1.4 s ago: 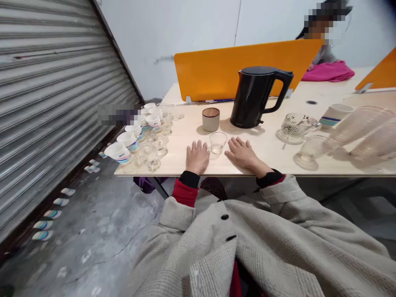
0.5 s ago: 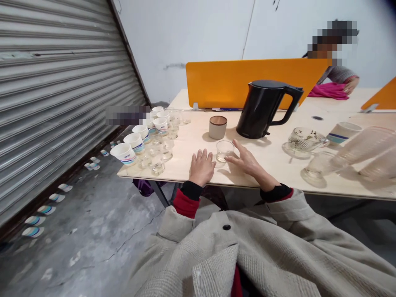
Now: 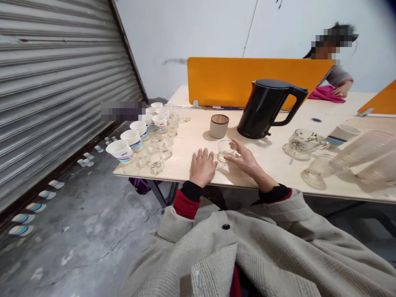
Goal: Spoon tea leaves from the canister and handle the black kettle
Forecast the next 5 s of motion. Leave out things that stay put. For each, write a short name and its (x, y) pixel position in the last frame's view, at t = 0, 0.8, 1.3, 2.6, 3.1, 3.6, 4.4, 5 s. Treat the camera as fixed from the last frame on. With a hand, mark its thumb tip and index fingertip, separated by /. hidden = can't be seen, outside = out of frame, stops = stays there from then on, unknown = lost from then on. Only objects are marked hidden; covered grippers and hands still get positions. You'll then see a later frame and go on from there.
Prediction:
long gold spoon: hidden hidden (321, 115) (255, 132) (336, 125) (316, 140) hidden hidden

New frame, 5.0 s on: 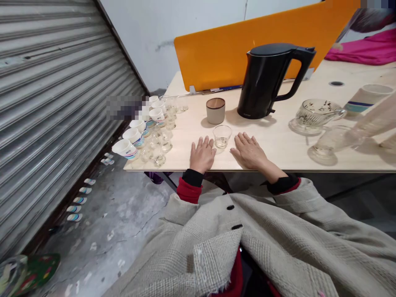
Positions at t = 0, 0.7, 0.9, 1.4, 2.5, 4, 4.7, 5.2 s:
clear plastic cup: (222, 137) (222, 137) (222, 137) (222, 137) (215, 128) (184, 110) stops
right hand: (232, 149)/(236, 137) (231, 149)/(236, 137) (232, 149)/(235, 137) (232, 149)/(235, 137) (212, 130)/(216, 116) (183, 113)/(186, 98) (364, 127)/(366, 122) (338, 138)/(331, 140)

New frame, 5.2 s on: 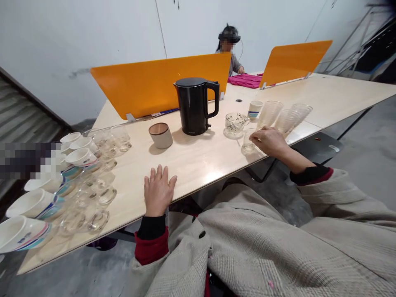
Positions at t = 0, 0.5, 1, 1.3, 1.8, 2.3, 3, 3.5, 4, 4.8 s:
clear plastic cup: (250, 139) (250, 139) (203, 138) (168, 154) (167, 159) (168, 155) stops
beige ceramic tea canister: (161, 137) (161, 137) (161, 137) (161, 137) (161, 137) (161, 137) (167, 136) (186, 156) (173, 177) (176, 176)
round wooden lid: (158, 129) (158, 129) (158, 129) (158, 129) (158, 129) (158, 129) (165, 127) (185, 146) (170, 172) (206, 153)
left hand: (173, 177)/(166, 168) (173, 177)/(166, 168) (173, 177)/(167, 168) (164, 177)/(161, 169) (167, 178)/(163, 168) (168, 177)/(163, 169) (169, 177)/(162, 169) (164, 178)/(158, 168) (185, 185)/(165, 164) (183, 185)/(164, 167)
right hand: (252, 138)/(250, 140) (253, 134)/(250, 134) (209, 139)/(207, 142) (170, 155)/(169, 158) (169, 159)/(168, 162) (168, 136)/(167, 121) (160, 134)/(164, 118) (181, 157)/(180, 133) (166, 188)/(165, 156) (200, 156)/(205, 144)

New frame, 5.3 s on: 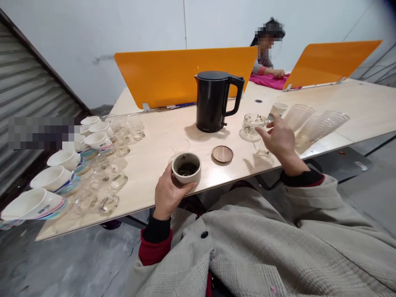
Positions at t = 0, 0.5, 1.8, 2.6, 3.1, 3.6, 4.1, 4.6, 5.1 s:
long gold spoon: hidden (259, 122) (196, 171) (198, 159) (192, 166) (197, 163) (201, 145) (191, 145) (195, 138)
right hand: (252, 126)/(267, 114) (259, 116)/(262, 124) (199, 169)/(195, 176) (208, 151)/(207, 154) (196, 163)/(193, 169) (205, 154)/(205, 157) (213, 138)/(213, 141) (199, 147)/(193, 149) (206, 139)/(199, 140)

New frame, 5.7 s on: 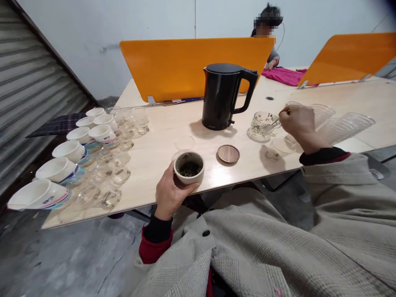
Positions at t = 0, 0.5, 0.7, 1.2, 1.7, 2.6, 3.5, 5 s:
long gold spoon: (276, 121) (274, 116) (273, 116) (279, 113) (227, 117) (202, 134) (275, 125) (275, 125)
round wooden lid: (228, 153) (228, 153) (228, 153) (228, 153) (228, 153) (228, 153) (228, 153) (186, 167)
right hand: (284, 114)/(280, 118) (285, 111)/(281, 109) (287, 112)/(283, 109) (294, 112)/(293, 111) (246, 113)/(242, 115) (212, 130)/(210, 133) (283, 119)/(284, 122) (181, 182)/(176, 155)

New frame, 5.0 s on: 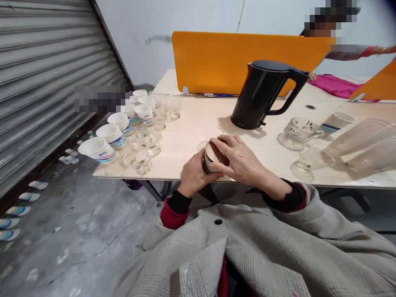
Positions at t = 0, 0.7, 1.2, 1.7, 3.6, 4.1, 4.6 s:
beige ceramic tea canister: (212, 159) (227, 155) (216, 131) (209, 116) stops
round wooden lid: (218, 152) (234, 145) (219, 121) (210, 107) stops
black electric kettle: (259, 94) (259, 94) (259, 94) (259, 94) (266, 110) (268, 133) (273, 139)
left hand: (222, 172)/(208, 146) (222, 176)/(210, 146) (219, 175)/(217, 164) (219, 176)/(216, 164) (217, 169)/(215, 158) (254, 167)/(234, 138) (261, 161)/(247, 146)
right hand: (209, 164)/(208, 141) (225, 157)/(222, 133) unknown

